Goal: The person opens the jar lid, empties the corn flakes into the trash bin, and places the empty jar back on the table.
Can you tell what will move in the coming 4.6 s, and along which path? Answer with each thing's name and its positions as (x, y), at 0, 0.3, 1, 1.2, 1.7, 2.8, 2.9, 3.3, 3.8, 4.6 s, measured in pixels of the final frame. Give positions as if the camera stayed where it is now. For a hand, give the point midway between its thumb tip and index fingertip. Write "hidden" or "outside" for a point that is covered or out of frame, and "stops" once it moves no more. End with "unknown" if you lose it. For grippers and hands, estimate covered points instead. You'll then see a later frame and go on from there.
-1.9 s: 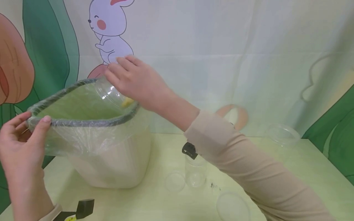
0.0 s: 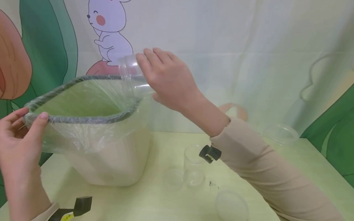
short wide clear plastic jar: hidden (153, 76) (167, 79) (174, 81) (186, 89) (206, 106) (208, 107) (212, 113) (219, 120) (223, 129)

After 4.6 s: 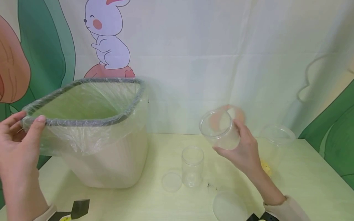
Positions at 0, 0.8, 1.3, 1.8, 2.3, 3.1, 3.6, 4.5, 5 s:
short wide clear plastic jar: (220, 130) (219, 137) (220, 140) (220, 143) (219, 145) stops
right hand: (220, 133) (219, 137) (220, 138) (219, 139) (219, 142) (218, 144) (218, 145) (219, 145) (222, 145)

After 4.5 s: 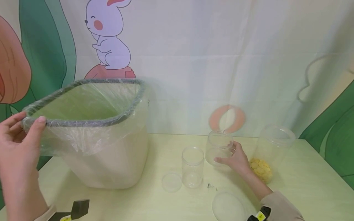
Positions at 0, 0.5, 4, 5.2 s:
left hand: (45, 115) (42, 115) (129, 135) (210, 137)
right hand: (220, 146) (223, 146) (294, 134) (275, 144)

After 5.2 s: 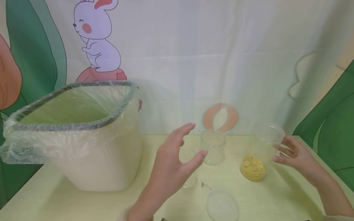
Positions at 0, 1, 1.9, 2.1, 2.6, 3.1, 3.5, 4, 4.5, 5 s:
tall clear jar of corn flakes: (262, 152) (262, 152) (262, 152) (262, 153) (262, 155) (260, 158) (261, 161) (266, 163) (268, 165) (266, 161)
clear round plastic lid: (269, 131) (269, 131) (269, 131) (269, 131) (261, 136) (252, 143) (247, 147) (250, 148) (252, 149) (248, 145)
left hand: (198, 136) (233, 149) (247, 147) (247, 144) (245, 139) (242, 140) (242, 140) (244, 144) (243, 146) (240, 141)
right hand: (267, 142) (255, 151) (250, 155) (251, 155) (255, 156) (257, 161) (260, 162) (266, 164) (267, 167) (267, 161)

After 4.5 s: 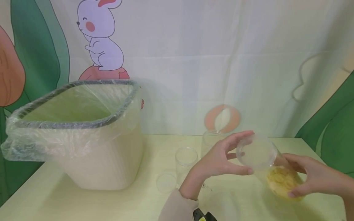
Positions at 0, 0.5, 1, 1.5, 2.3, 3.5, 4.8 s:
tall clear jar of corn flakes: (271, 168) (269, 163) (269, 160) (274, 166) stops
clear round plastic lid: (256, 151) (251, 147) (247, 143) (255, 150) (254, 149) (254, 153) (251, 149)
left hand: (246, 147) (242, 142) (240, 141) (243, 143) (242, 144) (244, 147) (242, 143)
right hand: (270, 170) (270, 163) (269, 160) (274, 165) (277, 164) (275, 168) (276, 164)

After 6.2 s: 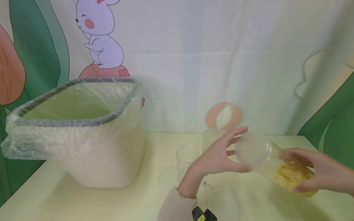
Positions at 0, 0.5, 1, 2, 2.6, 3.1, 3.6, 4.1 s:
tall clear jar of corn flakes: (277, 165) (276, 163) (277, 163) (283, 161) (288, 160) (294, 159) (298, 158) (301, 157)
clear round plastic lid: (253, 149) (252, 147) (252, 146) (249, 144) (247, 144) (246, 145) (245, 145) (246, 148)
right hand: (277, 165) (277, 164) (278, 163) (282, 161) (286, 161) (291, 160) (295, 158) (298, 157)

